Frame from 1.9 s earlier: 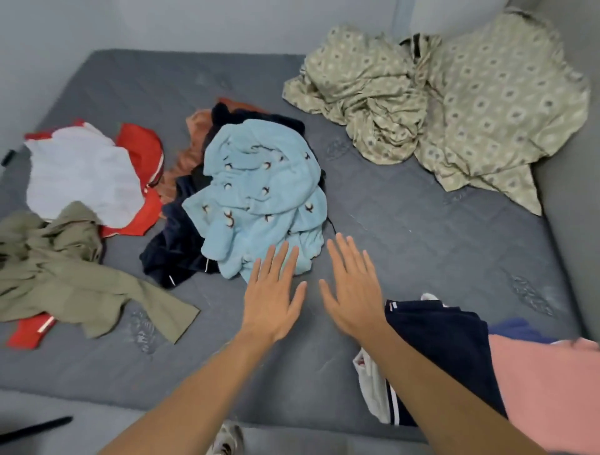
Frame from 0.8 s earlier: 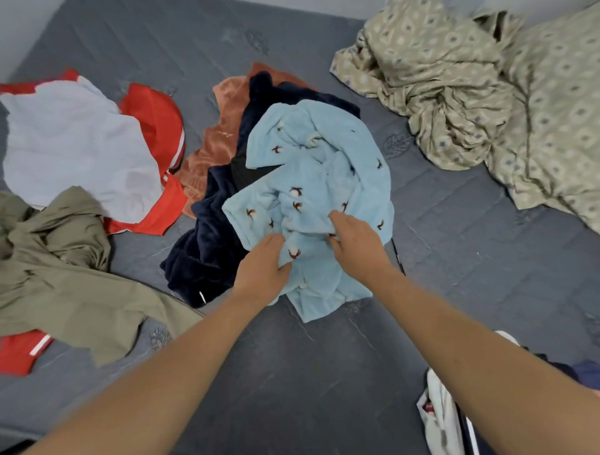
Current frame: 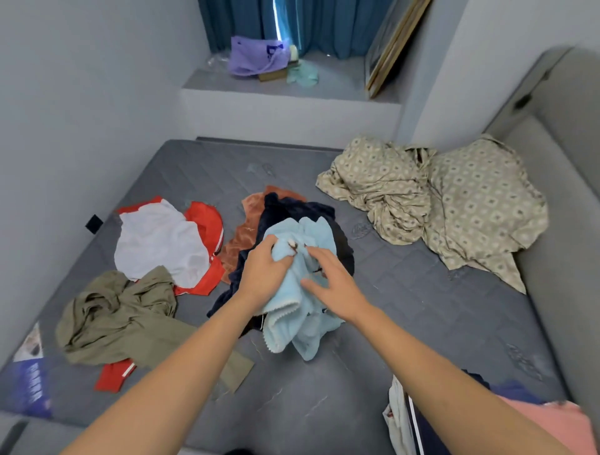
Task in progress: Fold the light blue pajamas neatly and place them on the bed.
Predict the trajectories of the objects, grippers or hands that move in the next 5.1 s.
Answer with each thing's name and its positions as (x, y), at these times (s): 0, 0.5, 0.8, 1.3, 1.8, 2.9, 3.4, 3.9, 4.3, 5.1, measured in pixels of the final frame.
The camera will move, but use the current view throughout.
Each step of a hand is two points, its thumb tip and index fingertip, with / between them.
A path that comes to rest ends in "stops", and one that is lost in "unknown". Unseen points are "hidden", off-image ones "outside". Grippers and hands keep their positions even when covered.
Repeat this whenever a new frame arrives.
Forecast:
light blue patterned pajama top: (298, 281) (241, 303) (201, 311) (166, 295) (217, 244) (162, 186) (147, 187) (117, 188) (112, 199) (114, 166)
left hand: (290, 256)/(284, 255) (256, 236)/(259, 222) (165, 223)/(180, 198) (153, 224)/(188, 220) (161, 124)/(160, 121) outside (116, 23)/(114, 47) outside/(107, 6) outside outside
right hand: (301, 277)/(305, 250) (250, 250)/(250, 228) (240, 200)/(232, 182) (204, 129)/(208, 118) (250, 79)/(285, 80) outside/(228, 3) outside outside (117, 64)/outside outside

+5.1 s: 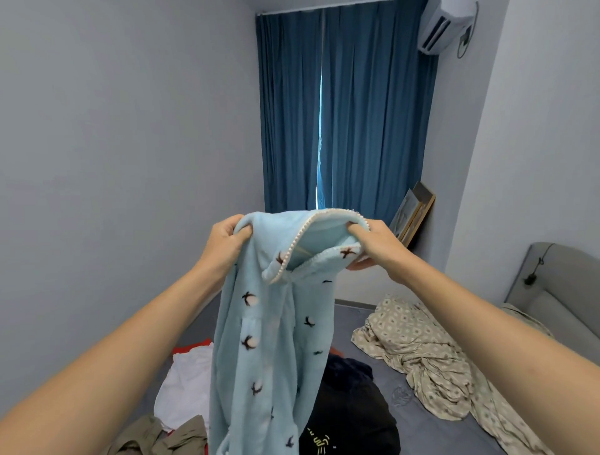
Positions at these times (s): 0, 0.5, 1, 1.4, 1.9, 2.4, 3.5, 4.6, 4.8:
light blue patterned pajama top: (272, 333) (280, 330) (299, 343) (289, 336) (270, 356) (211, 425) outside outside (234, 449)
left hand: (253, 227)/(261, 228) (250, 226)/(255, 235) (287, 260)/(271, 261) (265, 227)/(266, 247) (225, 228)/(215, 259) (155, 358)/(165, 333) outside (189, 382)/(191, 387) (221, 368)/(216, 375)
right hand: (350, 227)/(340, 234) (328, 217)/(316, 233) (326, 219)/(323, 231) (310, 299)/(300, 259) (301, 268)/(292, 275) (259, 291)/(276, 310) outside (284, 404)/(291, 413) (290, 382)/(298, 390)

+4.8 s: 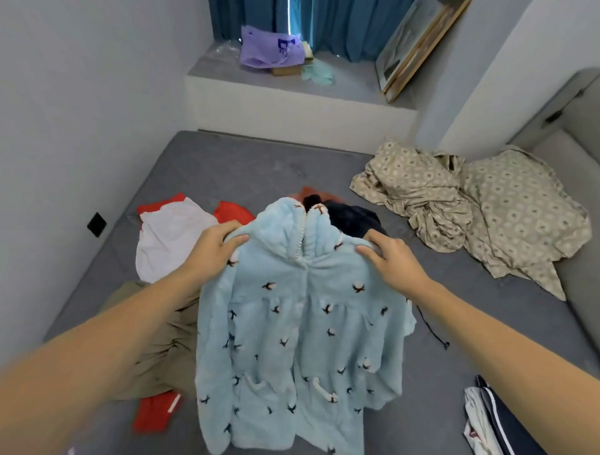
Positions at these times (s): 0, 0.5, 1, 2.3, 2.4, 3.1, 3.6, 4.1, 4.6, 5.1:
light blue patterned pajama top: (298, 328) (291, 301) (293, 313) (319, 311) (319, 310) (334, 308) (339, 301) (345, 296) (332, 297) (301, 313)
left hand: (247, 234)/(244, 244) (250, 221)/(253, 218) (294, 269)/(291, 256) (357, 269)/(360, 259) (357, 269)/(362, 259) (381, 257)/(376, 260) (384, 249)/(379, 252) (386, 253)/(380, 255) (379, 265)/(372, 250) (285, 285)/(272, 276)
right hand: (358, 245)/(371, 254) (328, 228)/(329, 226) (315, 263)/(315, 251) (366, 296)/(368, 294) (371, 294)/(369, 292) (403, 287)/(407, 290) (440, 278)/(445, 283) (442, 287)/(453, 294) (400, 278)/(400, 267) (290, 283)/(288, 268)

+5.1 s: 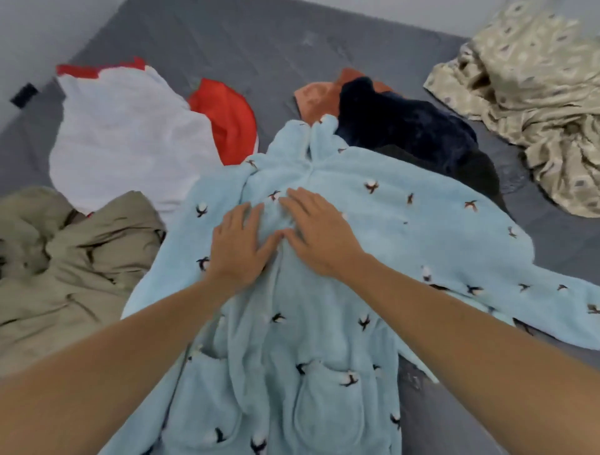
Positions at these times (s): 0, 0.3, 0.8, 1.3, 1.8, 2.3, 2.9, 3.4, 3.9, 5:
light blue patterned pajama top: (300, 286) (279, 283) (260, 280) (246, 276) (240, 276) (202, 257) (188, 239) (209, 250) (255, 267) (363, 245)
left hand: (277, 230)/(259, 211) (213, 252)/(197, 214) (165, 223)/(158, 218) (134, 195)/(125, 229) (91, 212)/(96, 228) (4, 201)/(7, 205) outside (15, 188)/(20, 170) (216, 187)/(220, 161) (509, 242)/(502, 217)
right hand: (287, 229)/(287, 200) (234, 224)/(219, 188) (190, 211)/(183, 193) (141, 190)/(162, 203) (140, 158)/(154, 166) (142, 142)/(150, 146) (161, 149)/(165, 154) (152, 164)/(163, 156) (268, 173)/(274, 156) (542, 287)/(558, 292)

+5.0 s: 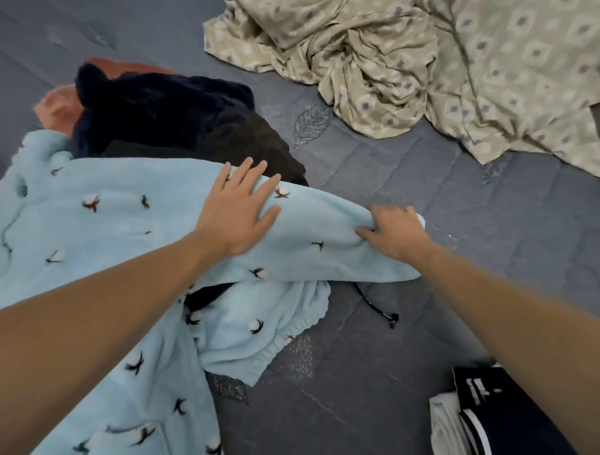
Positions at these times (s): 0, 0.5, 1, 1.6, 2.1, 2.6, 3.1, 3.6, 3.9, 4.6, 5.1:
light blue patterned pajama top: (103, 277) (152, 262) (155, 269) outside outside outside outside outside outside outside outside
left hand: (277, 204)/(276, 176) (381, 249)/(377, 214) (384, 253)/(378, 219) (215, 213)/(187, 201) outside outside outside outside outside outside outside
right hand: (359, 229)/(376, 227) (409, 228)/(424, 231) (414, 234)/(386, 206) (180, 175)/(196, 175) outside outside outside outside outside outside outside

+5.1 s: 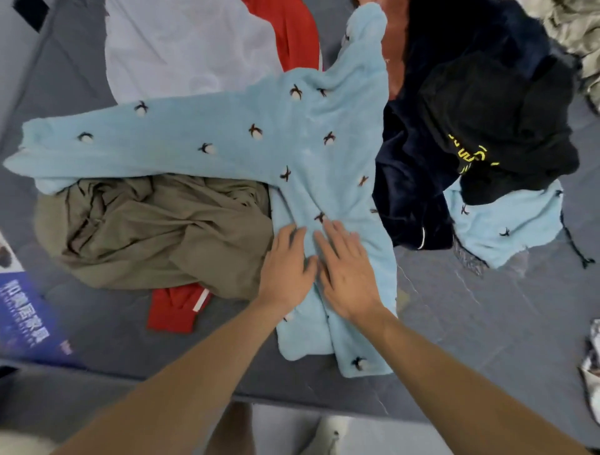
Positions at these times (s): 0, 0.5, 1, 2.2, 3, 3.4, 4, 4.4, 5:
light blue patterned pajama top: (314, 188) (327, 214) (325, 235) (330, 244) (320, 251) (319, 247) (322, 261) (316, 244) (295, 194)
left hand: (313, 257)/(303, 228) (322, 330)/(294, 318) (328, 370)/(330, 360) (300, 386)/(300, 371) (285, 400)/(275, 402) (297, 356)/(291, 368) (309, 355)/(300, 325) (314, 312)/(309, 281) (139, 152)/(126, 123)
right hand: (323, 262)/(320, 232) (365, 351)/(373, 331) (337, 337)/(345, 356) (403, 402)/(396, 381) (375, 412)/(369, 381) (368, 351)/(371, 346) (362, 348)/(373, 317) (334, 304)/(341, 273) (172, 153)/(176, 114)

